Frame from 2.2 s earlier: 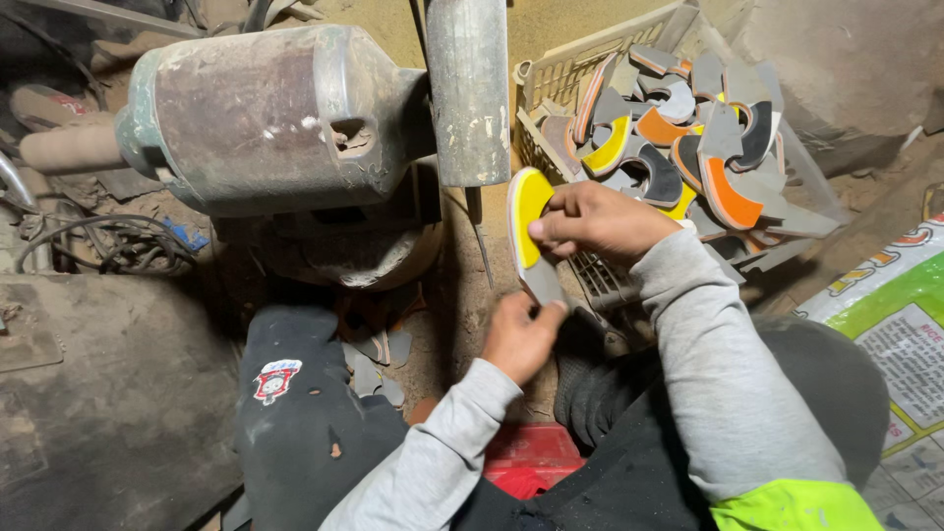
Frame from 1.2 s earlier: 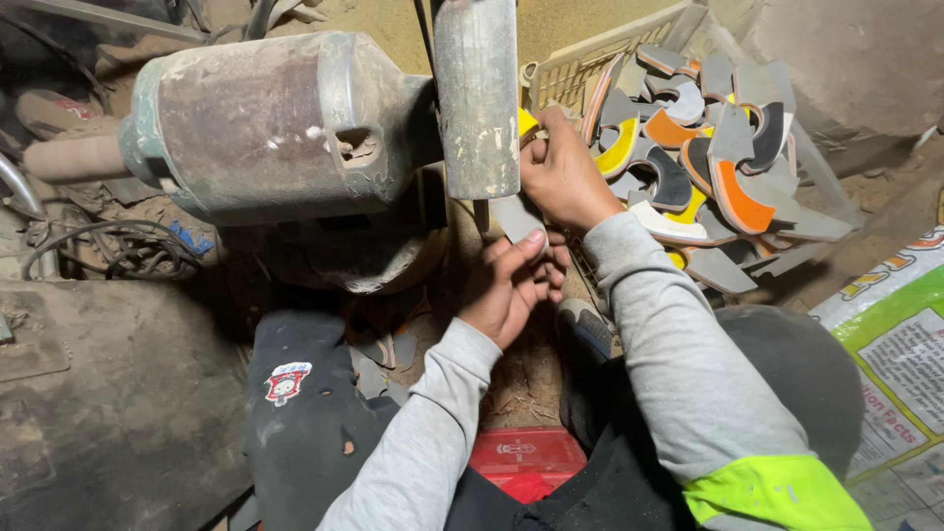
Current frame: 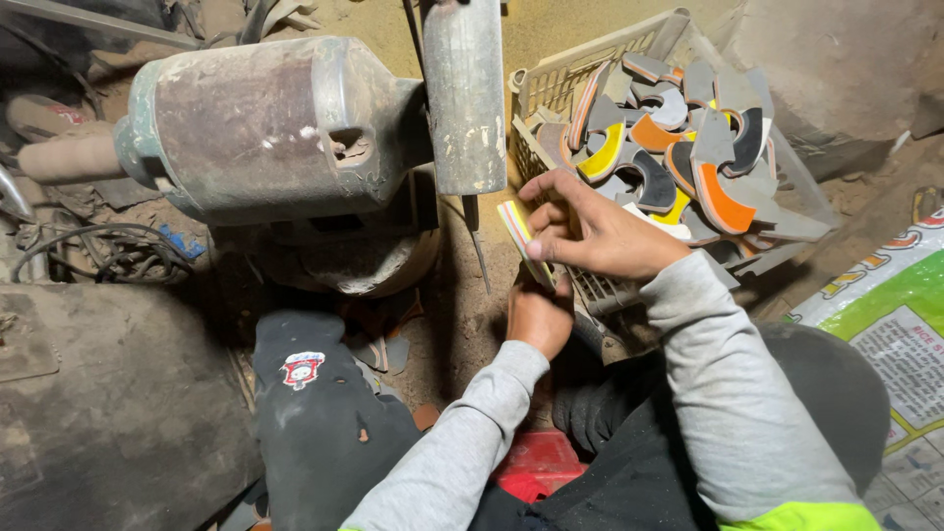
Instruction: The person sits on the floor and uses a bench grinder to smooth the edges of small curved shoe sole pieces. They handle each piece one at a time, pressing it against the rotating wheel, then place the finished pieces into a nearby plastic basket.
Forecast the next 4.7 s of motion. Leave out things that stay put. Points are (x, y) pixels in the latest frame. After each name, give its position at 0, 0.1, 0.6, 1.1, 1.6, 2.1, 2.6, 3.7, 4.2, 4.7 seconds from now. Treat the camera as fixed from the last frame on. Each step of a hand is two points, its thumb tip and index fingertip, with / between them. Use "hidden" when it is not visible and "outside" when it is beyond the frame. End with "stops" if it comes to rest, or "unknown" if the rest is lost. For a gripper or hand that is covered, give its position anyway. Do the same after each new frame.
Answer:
yellow and gray curved sole piece: (525, 243) (525, 243) (512, 228) (507, 213) (494, 219) (495, 224) (554, 293) (500, 281) (503, 286) (492, 223)
left hand: (562, 278)/(559, 278) (566, 293)/(564, 289) (594, 266)/(588, 244) (574, 298)/(568, 303) (523, 252)/(523, 260) (534, 272)/(531, 272) (558, 358)/(535, 305) (478, 337)/(473, 310) (498, 330)/(493, 300) (486, 274)/(474, 265)
right hand: (532, 247)/(524, 208) (532, 248)/(520, 213) (518, 241)/(504, 196) (512, 219)/(505, 177) (500, 196)/(502, 159) (503, 211)/(508, 158) (565, 264)/(559, 235) (519, 281)/(534, 230) (514, 268)/(526, 222) (507, 211)/(517, 162)

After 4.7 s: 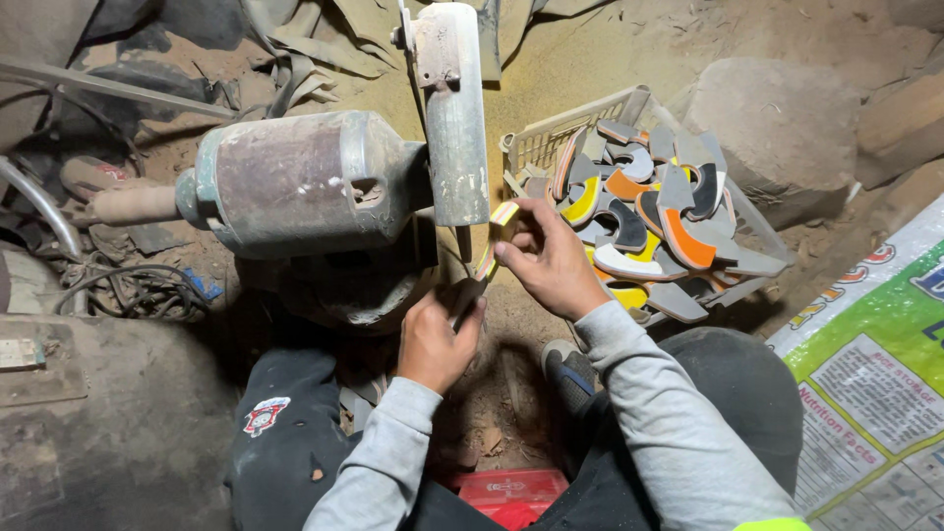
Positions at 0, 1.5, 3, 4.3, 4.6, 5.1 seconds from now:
yellow and gray curved sole piece: (485, 260) (481, 261) (466, 278) (463, 297) (476, 287) (492, 284)
left hand: (481, 305)/(470, 297) (477, 294)/(470, 289) (431, 317)/(425, 324) (432, 331)/(429, 315) (465, 346)/(446, 317) (471, 311)/(463, 303)
right hand: (498, 249)/(507, 208) (486, 239)/(496, 194) (479, 266)/(498, 235) (478, 291)/(488, 267) (503, 286)/(502, 247) (515, 259)/(515, 244)

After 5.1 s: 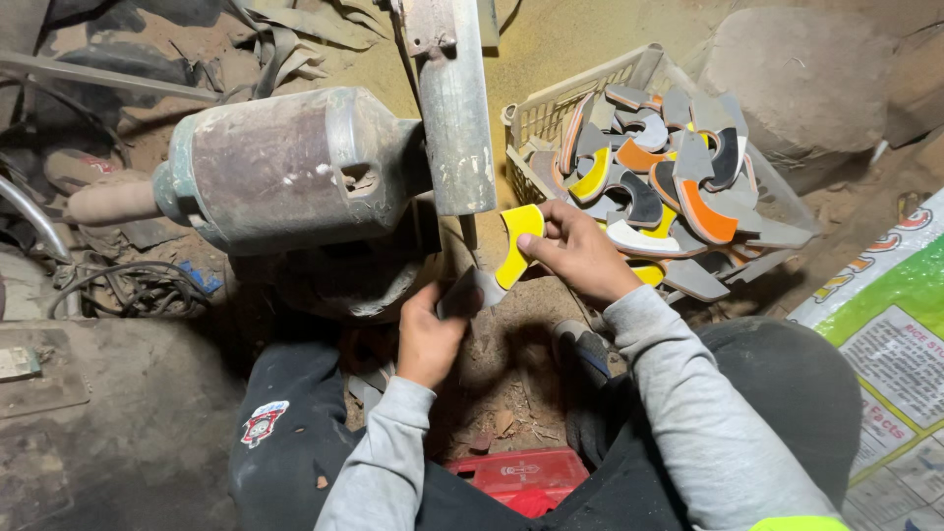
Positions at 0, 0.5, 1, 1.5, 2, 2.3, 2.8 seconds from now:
yellow and gray curved sole piece: (499, 268) (484, 250) (462, 268) (464, 272) (475, 256) (459, 273) (454, 281)
left hand: (478, 298)/(469, 289) (452, 263)/(453, 253) (430, 274)/(425, 264) (434, 296)/(428, 281) (436, 267)/(436, 253) (421, 276)/(420, 267) (422, 298)/(412, 284)
right hand: (522, 241)/(522, 225) (514, 221)/(518, 208) (496, 242)/(498, 229) (504, 272)/(498, 247) (508, 226)/(513, 217) (496, 249)/(499, 238) (501, 284)/(502, 268)

